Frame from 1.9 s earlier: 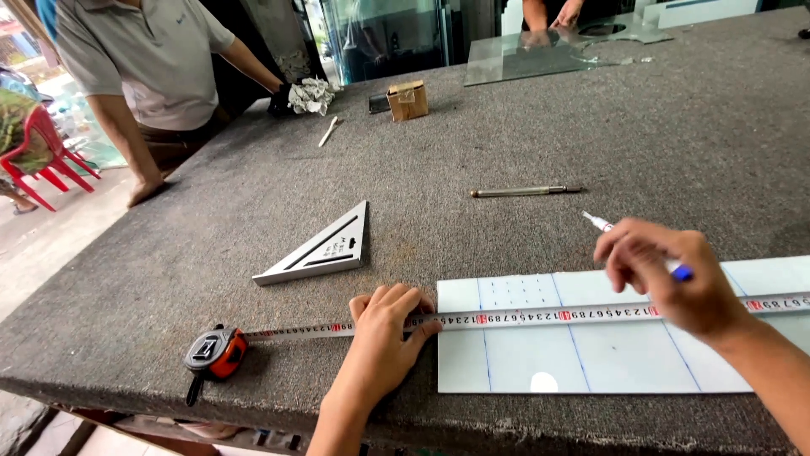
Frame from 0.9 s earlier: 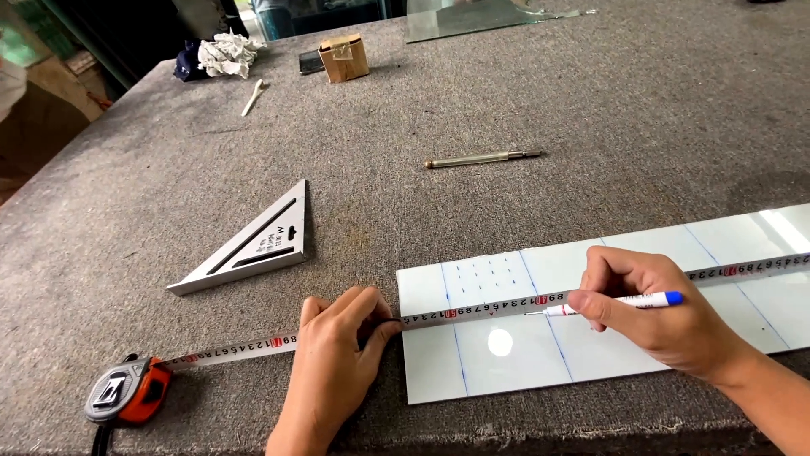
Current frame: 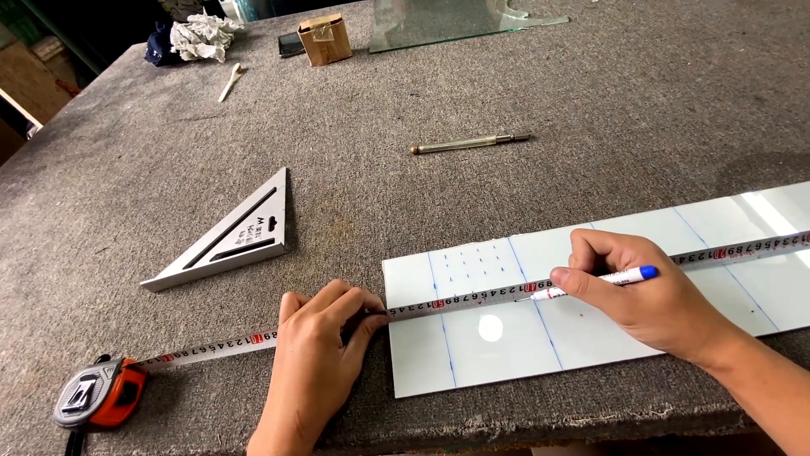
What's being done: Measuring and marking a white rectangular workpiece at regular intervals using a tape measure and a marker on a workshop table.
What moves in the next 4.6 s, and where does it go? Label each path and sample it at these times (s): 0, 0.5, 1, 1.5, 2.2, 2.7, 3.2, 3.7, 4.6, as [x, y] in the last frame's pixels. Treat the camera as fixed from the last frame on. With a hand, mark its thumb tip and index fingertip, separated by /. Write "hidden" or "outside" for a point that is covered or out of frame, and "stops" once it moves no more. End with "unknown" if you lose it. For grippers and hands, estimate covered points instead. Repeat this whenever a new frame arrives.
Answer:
white marker with blue end: [590, 284] [590, 284] [589, 286] [568, 284] [567, 285] [568, 287] [565, 284] [545, 286] [550, 292]
right hand: [554, 274]/[599, 293] [554, 275]/[597, 291] [554, 274]/[601, 291] [534, 276]/[578, 291] [532, 279]/[575, 291] [531, 280]/[577, 291] [530, 286]/[557, 291] [518, 297]/[538, 295] [526, 283]/[569, 296]

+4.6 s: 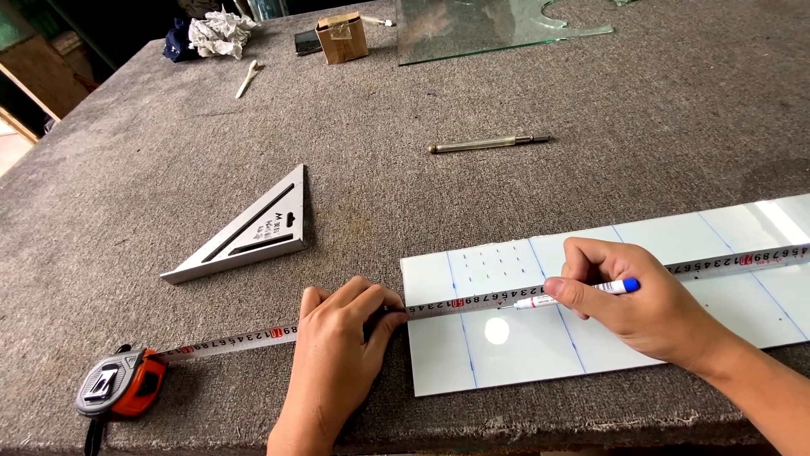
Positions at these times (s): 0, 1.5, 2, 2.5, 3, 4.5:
orange and grey tape measure: [121, 383] [106, 391] [101, 395] [106, 393] [108, 393] [115, 391]
white marker with blue end: [572, 295] [573, 290] [570, 289] [555, 294] stops
right hand: [547, 285]/[592, 299] [548, 278]/[591, 296] [547, 276]/[588, 295] [530, 283]/[575, 299] [530, 285]/[575, 297] [537, 285]/[578, 301]

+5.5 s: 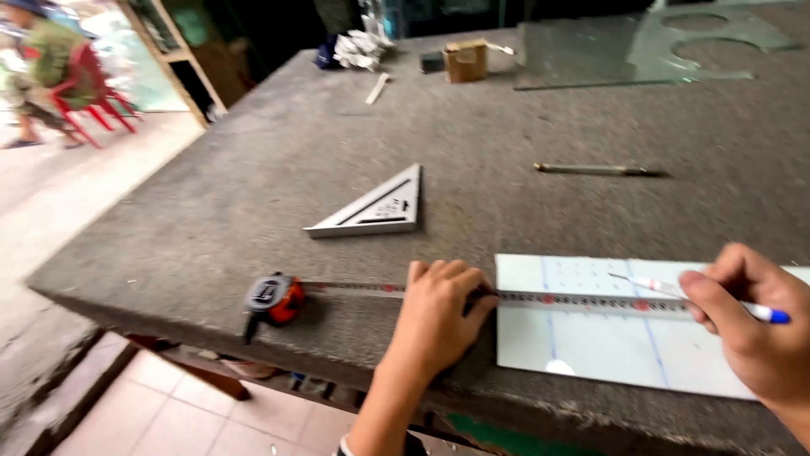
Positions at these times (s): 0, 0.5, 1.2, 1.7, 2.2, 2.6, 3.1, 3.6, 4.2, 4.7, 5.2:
orange and grey tape measure: [275, 299] [278, 306] [270, 304] [263, 317] [275, 317] [292, 308] [296, 306] [297, 310] [306, 309] stops
white marker with blue end: [702, 298] [699, 300] [694, 304] [705, 306] [702, 308] [717, 315] [731, 334] [735, 340] stops
left hand: [492, 303]/[481, 295] [496, 307]/[482, 292] [376, 291]/[362, 302] [370, 306]/[362, 310] [480, 313]/[468, 310] [485, 312]/[469, 316] [482, 308]/[466, 314] [481, 313]/[464, 318] stops

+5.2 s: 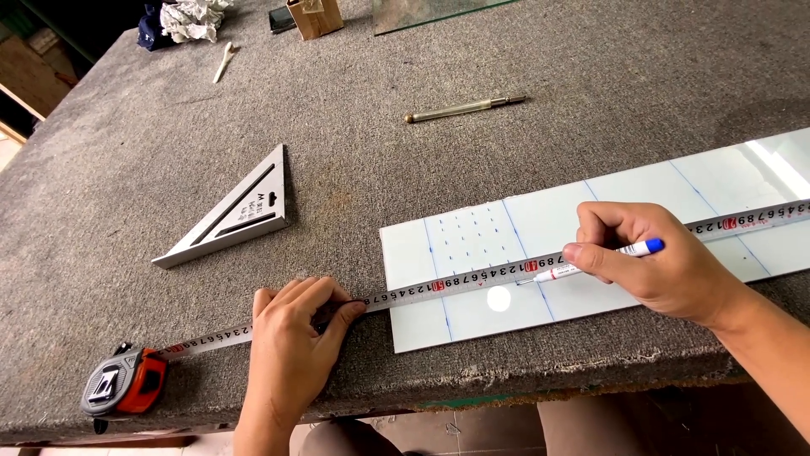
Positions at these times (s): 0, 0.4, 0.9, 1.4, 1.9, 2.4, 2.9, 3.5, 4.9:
white marker with blue end: [592, 262] [582, 259] [572, 266] [571, 265] [572, 262] [550, 267] [548, 266] [549, 267] [527, 270]
right hand: [565, 251]/[612, 263] [557, 247]/[601, 261] [545, 253]/[590, 266] [544, 254]/[589, 267] [544, 253]/[589, 266] [523, 257]/[567, 268] [523, 259]/[567, 270] [523, 259]/[567, 271] [501, 262]/[542, 274]

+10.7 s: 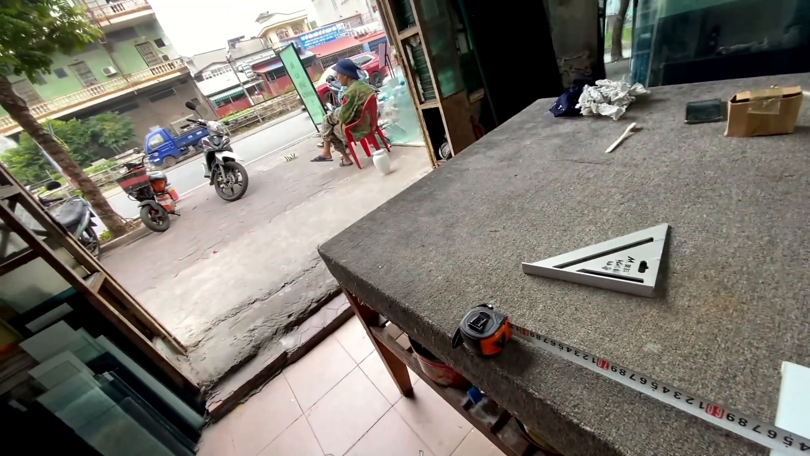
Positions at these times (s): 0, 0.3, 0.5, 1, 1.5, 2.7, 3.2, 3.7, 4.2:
orange and grey tape measure: [483, 329] [483, 329] [499, 326] [505, 319] [525, 305] [529, 279] [521, 287] [521, 287] [542, 294]
white rectangular panel with blue lines: [795, 405] [795, 405] [795, 405] [795, 405] [795, 405] outside outside outside outside

